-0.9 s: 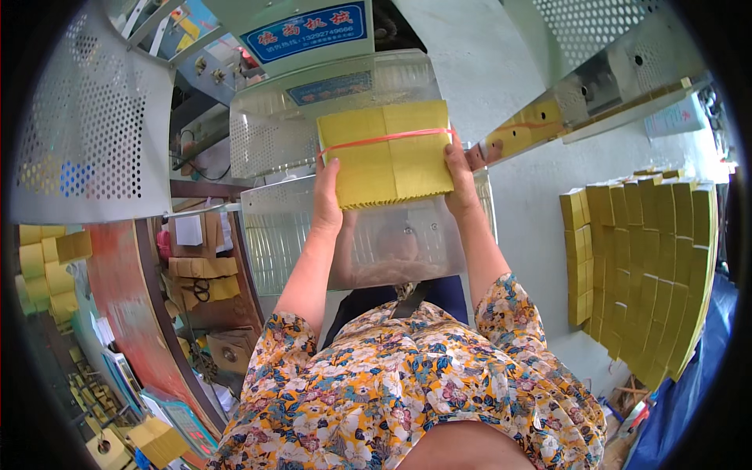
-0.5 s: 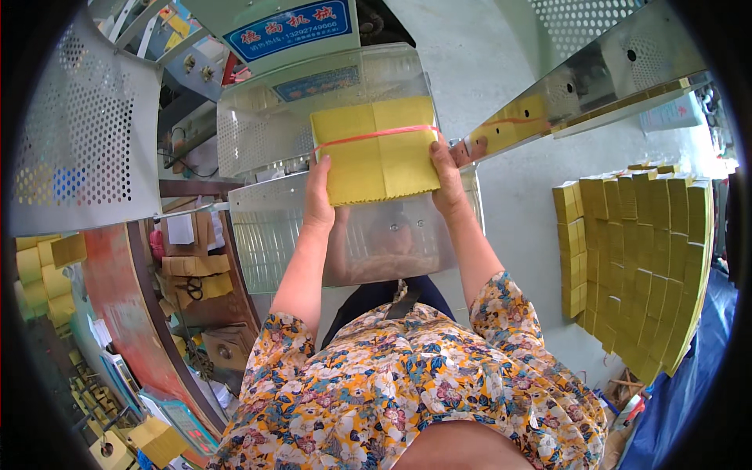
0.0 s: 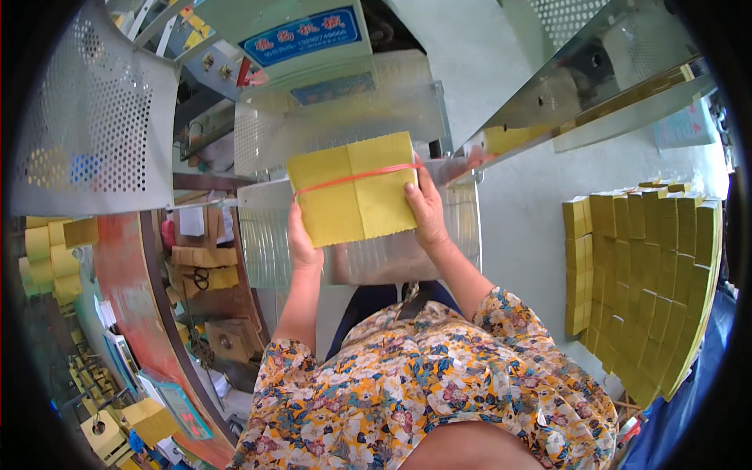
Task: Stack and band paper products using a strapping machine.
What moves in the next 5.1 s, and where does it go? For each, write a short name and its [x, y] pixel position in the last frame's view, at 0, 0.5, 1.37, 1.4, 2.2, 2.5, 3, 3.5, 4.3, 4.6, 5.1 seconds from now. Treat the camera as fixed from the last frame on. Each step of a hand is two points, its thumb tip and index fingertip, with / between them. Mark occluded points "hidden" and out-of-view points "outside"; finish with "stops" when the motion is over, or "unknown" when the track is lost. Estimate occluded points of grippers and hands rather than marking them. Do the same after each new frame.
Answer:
yellow paper bundle with red strap: [355, 188] [352, 210] [352, 210] [352, 209] [356, 224] [353, 216] [387, 284] [517, 381] [619, 419] [649, 406] [667, 380]
left hand: [295, 204]/[310, 186] [290, 223]/[296, 212] [297, 223]/[292, 211] [297, 223]/[292, 211] [288, 212]/[306, 207] [284, 212]/[299, 205] [354, 265]/[360, 256] [524, 358]/[520, 355] [637, 413]/[637, 405] [659, 402]/[660, 394] [672, 374]/[677, 365]
right hand: [407, 184]/[412, 156] [417, 212]/[415, 198] [425, 204]/[421, 200] [426, 204]/[422, 199] [425, 208]/[418, 199] [422, 210]/[419, 206] [443, 296]/[440, 285] [517, 405]/[518, 393] [602, 429]/[604, 423] [637, 418]/[638, 414] [660, 394]/[658, 385]

